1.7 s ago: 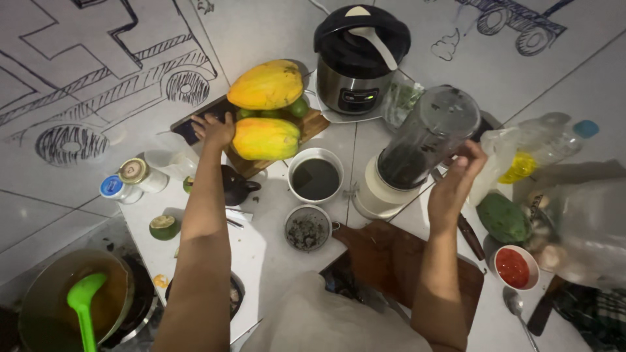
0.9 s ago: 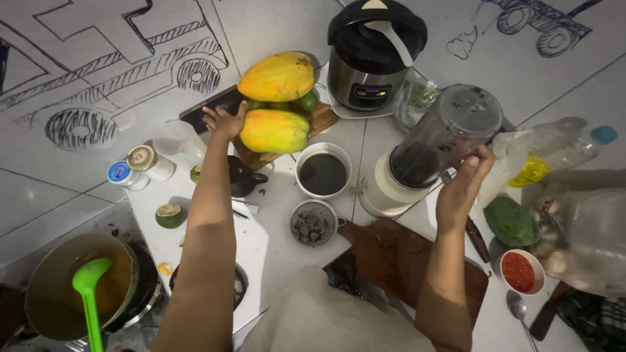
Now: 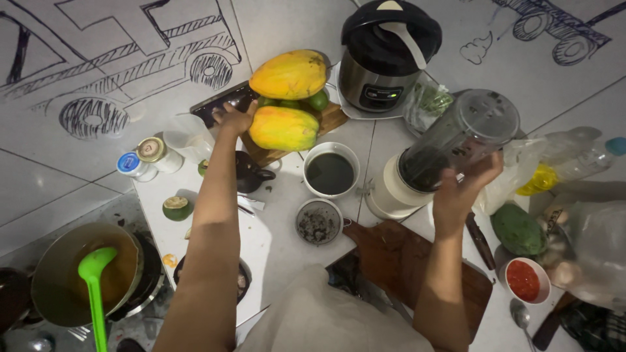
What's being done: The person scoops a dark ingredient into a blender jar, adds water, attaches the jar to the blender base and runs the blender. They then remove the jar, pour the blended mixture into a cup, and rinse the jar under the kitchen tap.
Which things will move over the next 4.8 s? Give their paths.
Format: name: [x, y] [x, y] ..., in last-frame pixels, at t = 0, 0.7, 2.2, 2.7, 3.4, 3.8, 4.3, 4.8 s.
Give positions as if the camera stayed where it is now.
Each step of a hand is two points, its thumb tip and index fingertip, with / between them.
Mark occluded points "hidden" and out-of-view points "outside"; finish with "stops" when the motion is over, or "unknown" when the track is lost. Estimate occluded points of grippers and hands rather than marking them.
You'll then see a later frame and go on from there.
clear blender jar: [458, 140] [446, 138] [374, 162] [371, 181] [363, 188] [342, 197] [332, 171] [327, 171]
cream blender blade lid: [411, 180] [399, 183] [451, 144] [422, 167] [425, 191] [386, 206] [374, 143] [368, 147]
left hand: [258, 102]/[223, 102] [353, 158]/[346, 130] [326, 167]/[323, 152] [326, 171]/[351, 170] [310, 165]/[317, 158] [316, 166]/[336, 172] [300, 161]/[320, 163] [296, 162]/[317, 163]
right hand: [444, 168]/[488, 150] [401, 159]/[461, 133] [372, 177]/[354, 148] [430, 155]/[439, 132] [439, 184]/[435, 170] [392, 223]/[387, 203] [374, 154]/[368, 111] [360, 138]/[375, 112]

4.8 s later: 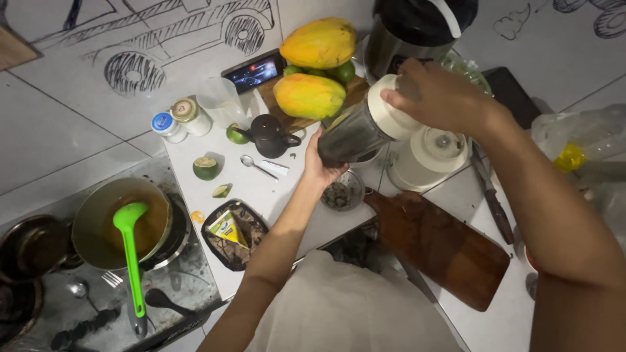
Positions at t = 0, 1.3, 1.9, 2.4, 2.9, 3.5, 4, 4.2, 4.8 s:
clear blender jar: [349, 135] [343, 137] [338, 145] [344, 134] [337, 143] [335, 142] [340, 142] [338, 143] [338, 132]
cream blender blade lid: [393, 107] [391, 122] [388, 131] [400, 123] [390, 134] [388, 133] [397, 134] [395, 136] [405, 118]
left hand: [318, 129]/[340, 132] [304, 132]/[330, 133] [308, 132]/[331, 135] [297, 129]/[322, 128] [303, 130]/[320, 136] [299, 131]/[324, 136] stops
right hand: [386, 97]/[404, 73] [393, 100]/[410, 95] [402, 157]/[382, 119] [408, 98]/[410, 98] [398, 161]/[389, 132] [393, 150]/[390, 116] [391, 158]/[395, 105] [396, 167]/[392, 107] [406, 161]/[390, 98]

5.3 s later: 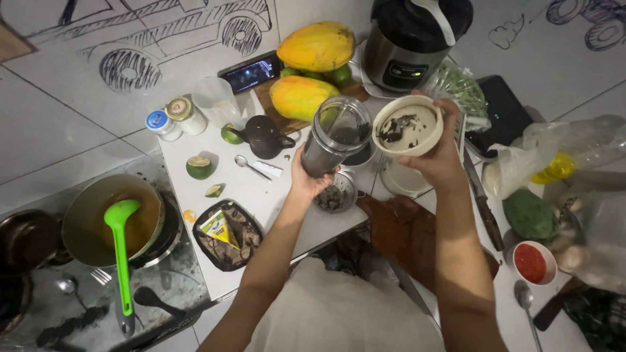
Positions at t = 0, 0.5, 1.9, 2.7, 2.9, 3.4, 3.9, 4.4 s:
clear blender jar: [335, 136] [330, 133] [371, 147] [339, 165] [315, 161] [292, 142] [303, 140] [308, 123]
cream blender blade lid: [408, 126] [416, 213] [428, 221] stops
small round mesh strainer: [335, 194] [335, 194] [335, 194] [335, 194] [335, 194] [333, 188] [343, 174] [361, 128]
left hand: [303, 144]/[329, 145] [303, 149]/[329, 150] [315, 162]/[318, 157] [336, 201]/[334, 148] [317, 189]/[312, 147] [293, 170]/[287, 123] [298, 166]/[299, 119] [304, 147]/[310, 107]
right hand: [399, 161]/[436, 104] [404, 230]/[441, 213] [349, 168]/[375, 141] [323, 194]/[339, 154] [337, 195]/[350, 155] [350, 190]/[359, 184] [366, 176]/[367, 175] [370, 142]/[380, 135]

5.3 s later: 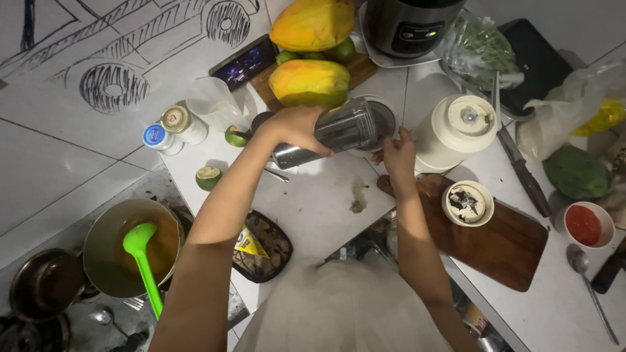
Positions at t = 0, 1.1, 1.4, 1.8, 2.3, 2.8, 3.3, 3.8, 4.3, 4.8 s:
clear blender jar: [328, 132] [332, 126] [334, 122] [344, 109] [346, 99] [353, 101] [347, 90] [346, 86] [348, 85] [340, 99]
left hand: [327, 158]/[325, 119] [331, 149]/[330, 108] [333, 148]/[332, 110] [337, 136]/[356, 95] [353, 102]/[359, 86] [357, 109]/[373, 84] [362, 102]/[376, 76] [365, 97]/[383, 74] [364, 99]/[391, 77] [350, 101]/[375, 79]
right hand: [387, 138]/[400, 124] [388, 136]/[393, 125] [387, 136]/[386, 126] [387, 134]/[381, 130] [388, 133]/[393, 123] [387, 131]/[384, 129] [388, 135]/[387, 131] [392, 134]/[392, 124] [394, 130]/[391, 126] [395, 134]/[404, 121]

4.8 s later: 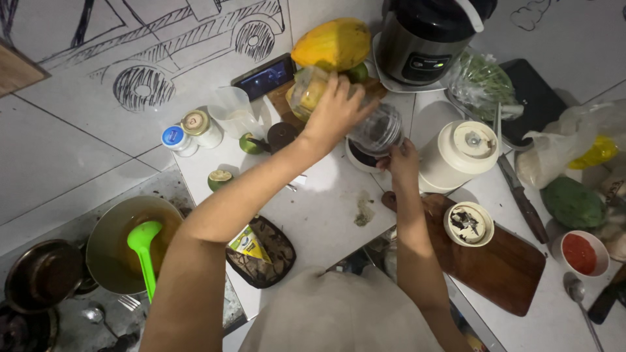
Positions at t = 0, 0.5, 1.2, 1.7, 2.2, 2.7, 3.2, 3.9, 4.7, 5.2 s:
clear blender jar: [344, 110] [357, 116] [337, 136] [318, 142] stops
small round mesh strainer: [378, 135] [377, 138] [380, 131] [383, 129] [375, 105] [367, 102] [364, 102] [367, 100] [364, 103] [364, 104]
left hand: [352, 114]/[376, 94] [349, 152]/[335, 95] [345, 159]/[318, 124] [342, 161]/[296, 128] [347, 86]/[343, 74] [352, 89]/[347, 86] [346, 93]/[347, 84] [347, 90]/[348, 83] [347, 92]/[348, 85] [349, 93]/[349, 88]
right hand: [392, 147]/[401, 136] [394, 146]/[395, 138] [398, 144]/[406, 135] [405, 139]/[401, 134] [402, 108]/[395, 105] [395, 100]/[395, 92] [355, 126]/[347, 88] [364, 96]/[361, 85] [358, 61]/[358, 83] [356, 71]/[351, 82]

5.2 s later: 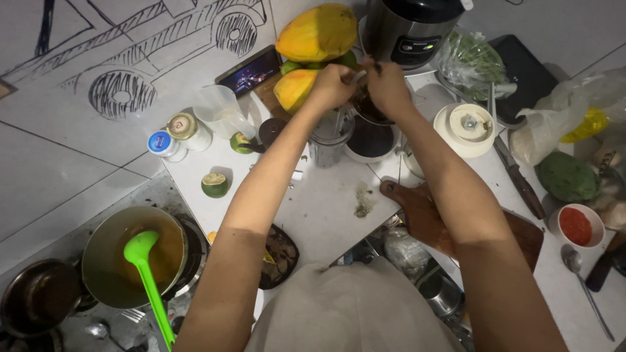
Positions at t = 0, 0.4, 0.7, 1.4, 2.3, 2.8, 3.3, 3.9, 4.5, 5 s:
right hand: [367, 63]/[362, 74] [369, 61]/[365, 60] [370, 96]/[368, 82] [375, 114]/[369, 95] [379, 94]/[378, 80] [383, 64]/[381, 67] [371, 53]/[362, 77] [369, 58]/[369, 78] [370, 95]/[365, 84] [373, 113]/[367, 105]

